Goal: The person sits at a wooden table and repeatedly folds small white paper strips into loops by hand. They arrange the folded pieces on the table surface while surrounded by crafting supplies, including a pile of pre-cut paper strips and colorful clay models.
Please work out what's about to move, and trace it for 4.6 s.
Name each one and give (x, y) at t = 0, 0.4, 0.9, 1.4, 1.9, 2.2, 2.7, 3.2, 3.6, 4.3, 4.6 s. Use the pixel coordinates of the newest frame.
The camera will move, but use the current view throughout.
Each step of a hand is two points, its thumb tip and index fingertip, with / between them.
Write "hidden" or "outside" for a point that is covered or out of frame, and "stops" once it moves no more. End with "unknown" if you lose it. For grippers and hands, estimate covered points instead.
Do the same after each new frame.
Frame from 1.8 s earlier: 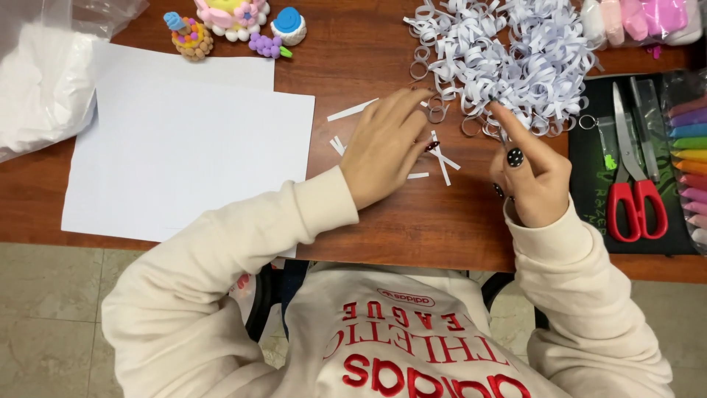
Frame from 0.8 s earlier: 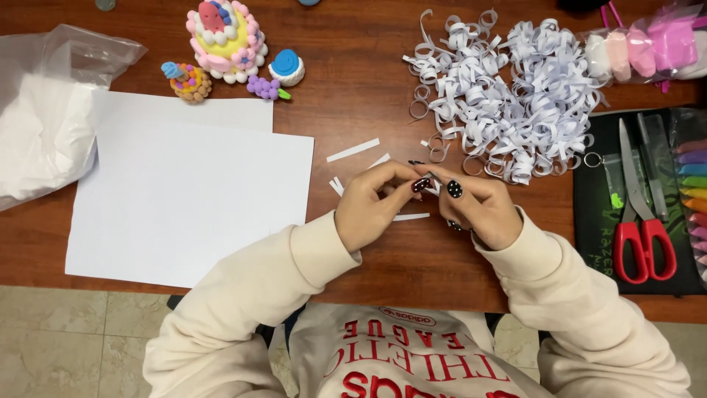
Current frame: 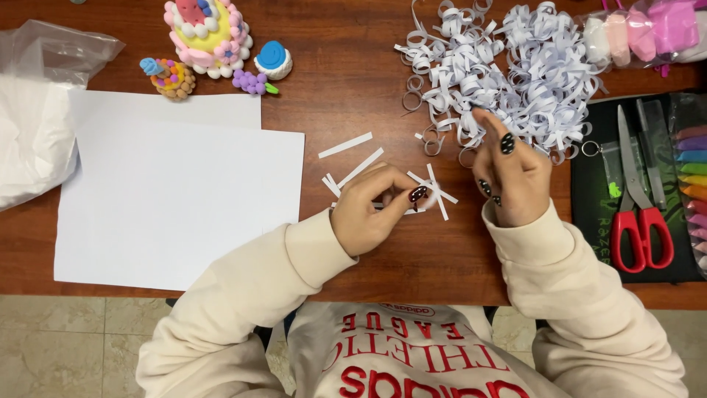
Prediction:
thin metal blade tool: (490, 135) (427, 184) (490, 135) (447, 163) (555, 147) (560, 176) (547, 201) (539, 190) (525, 182) (520, 180) (507, 171)
white paper strip: (425, 198) (417, 177) (422, 186) (430, 170) (451, 193) hidden hidden hidden hidden hidden hidden
white paper strip: (437, 192) (437, 192) (437, 192) (437, 192) (437, 192) (437, 192) (437, 192) (440, 202) (439, 200) (440, 198) (435, 170)
white paper strip: (433, 187) (433, 187) (433, 187) (433, 187) (433, 187) (433, 187) (433, 187) (441, 205) (442, 207) (430, 200) (430, 200)
left hand: (415, 191)/(418, 194) (407, 179)/(416, 179) (410, 190)/(418, 194) (411, 190)/(418, 197) (427, 194)/(431, 194) (510, 140)/(497, 131) (450, 181)/(450, 175) (432, 194)/(426, 195) (430, 201)/(425, 194) (426, 199)/(419, 200) (411, 187)/(404, 189)
right hand: (504, 137)/(479, 109) (435, 192)/(412, 164) (503, 141)/(475, 108) (458, 172)/(437, 151) (569, 168)/(548, 109) (561, 205)/(557, 136) (552, 226)/(541, 164) (547, 216)/(533, 153) (532, 205)/(517, 146) (529, 203)/(511, 145) (517, 194)/(498, 137)

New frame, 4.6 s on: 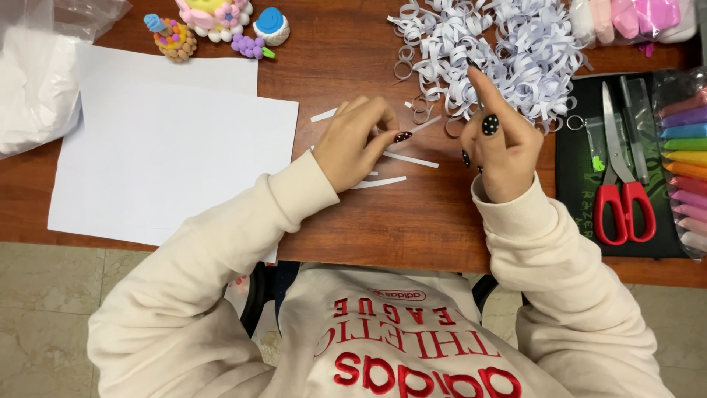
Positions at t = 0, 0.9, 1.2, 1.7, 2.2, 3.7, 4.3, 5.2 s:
thin metal blade tool: (481, 103) (448, 101) (424, 123) (459, 91) (422, 128) (444, 101) (443, 104) (499, 74)
white paper strip: (421, 126) (423, 119) (416, 129) (432, 123) (414, 137) (423, 119) (423, 121) (430, 147)
left hand: (394, 133)/(387, 133) (399, 124)/(404, 120) (400, 125)/(404, 124) (403, 133)/(407, 134) (400, 125)/(404, 124) (397, 129)/(401, 130) (398, 129)/(404, 130) (410, 145)/(413, 149)
right hand: (487, 120)/(475, 74) (458, 101)/(425, 88) (436, 125)/(408, 111) (473, 95)/(452, 74) (429, 130)/(405, 112) (452, 104)/(428, 85) (452, 107)/(428, 88) (507, 75)/(488, 47)

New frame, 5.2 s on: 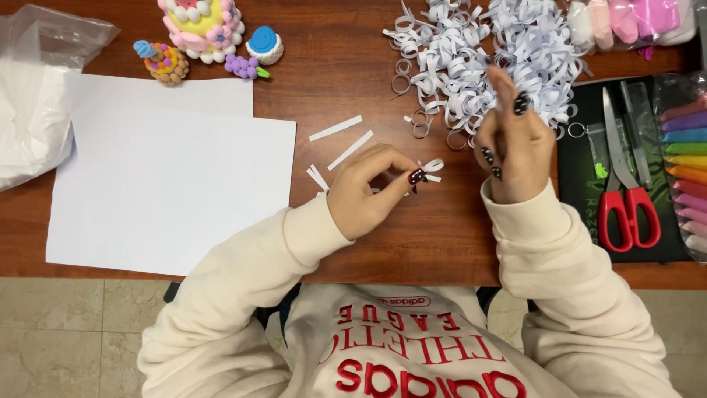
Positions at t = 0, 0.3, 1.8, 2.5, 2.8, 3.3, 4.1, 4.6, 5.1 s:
thin metal blade tool: (503, 99) (619, 108) (514, 137) (479, 134) (413, 160) (419, 159) (413, 157) (416, 162) (448, 144)
white paper strip: (433, 166) (476, 198) hidden hidden hidden hidden hidden hidden hidden
white paper strip: (314, 177) (314, 177) (361, 190) (342, 190) (380, 172) (394, 155) (387, 151) (404, 162) (411, 153)
white paper strip: (319, 176) (319, 176) hidden hidden (361, 186) (387, 182) (375, 162) stops
left hand: (415, 174)/(418, 177) (450, 190)/(448, 193) (341, 189)/(334, 189) (350, 185)/(347, 185) (380, 171)/(385, 150) (385, 155)/(374, 148) (374, 146)/(368, 133) (393, 166)/(382, 140) (393, 167)/(399, 164)
right hand: (511, 102)/(490, 71) (621, 137)/(605, 70) (522, 159)/(496, 106) (490, 148)/(462, 109) (428, 166)/(398, 142) (431, 162)/(399, 138) (424, 166)/(401, 135) (428, 165)/(399, 146) (463, 149)/(431, 124)

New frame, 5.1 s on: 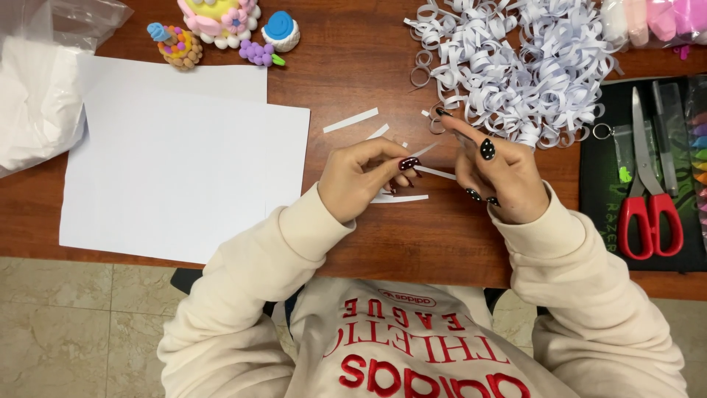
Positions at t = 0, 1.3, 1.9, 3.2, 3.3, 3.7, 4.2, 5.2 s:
thin metal blade tool: (466, 140) (430, 160) (428, 164) (469, 147) (459, 158) (534, 109) (503, 122) (475, 147)
white paper strip: (426, 148) (426, 167) (417, 151) (429, 172) (426, 175) (494, 104) hidden hidden
white paper strip: (396, 160) (396, 160) (396, 160) (396, 160) (396, 160) (396, 160) (396, 160) (399, 211)
left hand: (407, 162)/(414, 159) (409, 158)/(420, 164) (402, 154)/(412, 159) (415, 175)/(424, 183) (417, 183)/(425, 188) (382, 171)/(407, 152) (326, 142)/(322, 123) (372, 178)/(366, 175)
right hand: (482, 146)/(449, 119) (440, 165)/(417, 146) (438, 170)/(417, 138) (462, 165)/(438, 113) (426, 181)/(422, 153) (500, 116)/(499, 101) (498, 129)/(513, 67) (461, 150)/(472, 95)

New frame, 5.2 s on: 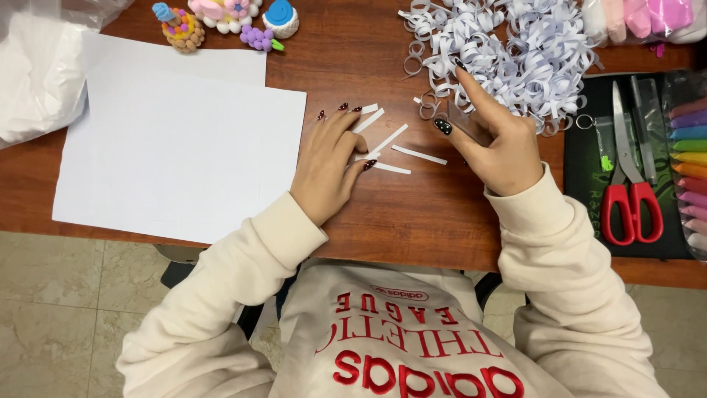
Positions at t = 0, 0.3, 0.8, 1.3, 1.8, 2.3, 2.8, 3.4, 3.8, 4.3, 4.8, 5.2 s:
thin metal blade tool: (464, 122) (462, 125) (456, 127) (449, 133) (429, 142) (466, 132) (508, 115) (501, 112) (492, 80) (449, 111) (508, 85) (439, 120)
white paper strip: (368, 122) (368, 122) (374, 126) (383, 136) (400, 134) (432, 127) (454, 111) (445, 102) (453, 69) (443, 88) (445, 94) (436, 94)
white paper strip: (420, 155) (420, 155) (420, 155) (418, 153) hidden hidden hidden (434, 95) stops
left hand: (366, 155)/(360, 151) (361, 154)/(355, 158) (389, 148)/(376, 120) (388, 134)/(381, 132) (403, 142)/(399, 96) (427, 102)/(416, 61) (444, 128)/(446, 102) (430, 115)/(436, 121) (409, 103)/(417, 106) (426, 101)/(434, 103) (420, 98)/(428, 111) (416, 92)/(429, 97)
right hand: (451, 125)/(461, 71) (451, 129)/(458, 76) (441, 131)/(445, 82) (429, 141)/(428, 92) (408, 156)/(404, 132) (425, 139)/(432, 122) (461, 104)/(456, 107) (453, 107)/(452, 108) (520, 64)/(464, 56) (466, 102)/(423, 104) (527, 69)/(497, 49) (444, 119)/(420, 102)

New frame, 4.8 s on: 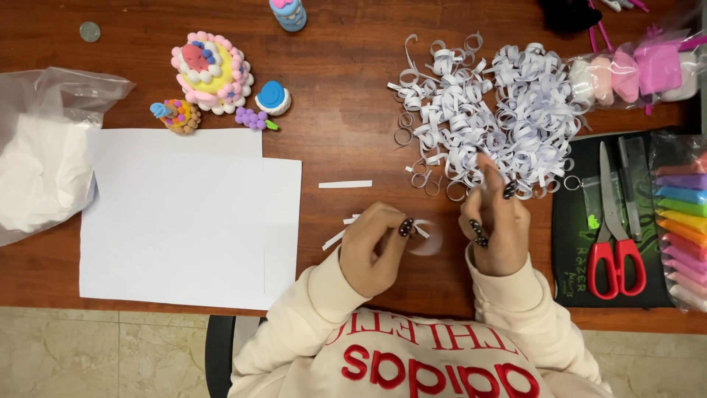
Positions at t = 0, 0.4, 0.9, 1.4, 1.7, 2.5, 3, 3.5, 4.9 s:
thin metal blade tool: (488, 192) (425, 223) (483, 191) (440, 217) (480, 206) (507, 192) (504, 202) (488, 210) (473, 221)
white paper strip: (425, 237) (418, 220) (410, 224) (422, 212) (408, 225) hidden hidden hidden hidden
white paper strip: (346, 185) (346, 185) (346, 185) (346, 185) (346, 185) (347, 186) (353, 191) (354, 211) (424, 223)
left hand: (405, 220)/(412, 232) (401, 212)/(414, 216) (391, 219)/(403, 227) (404, 224)/(413, 232) (397, 220)/(406, 231) (340, 200)/(331, 188) (337, 199)/(331, 203) (346, 232)/(339, 218) (391, 235)/(396, 230)
right hand: (505, 184)/(479, 153) (429, 225)/(407, 201) (493, 196)/(469, 165) (442, 220)/(427, 198) (498, 210)/(458, 177) (485, 189)/(510, 154) (481, 193)/(496, 162) (463, 201)/(474, 169) (440, 220)/(438, 216)

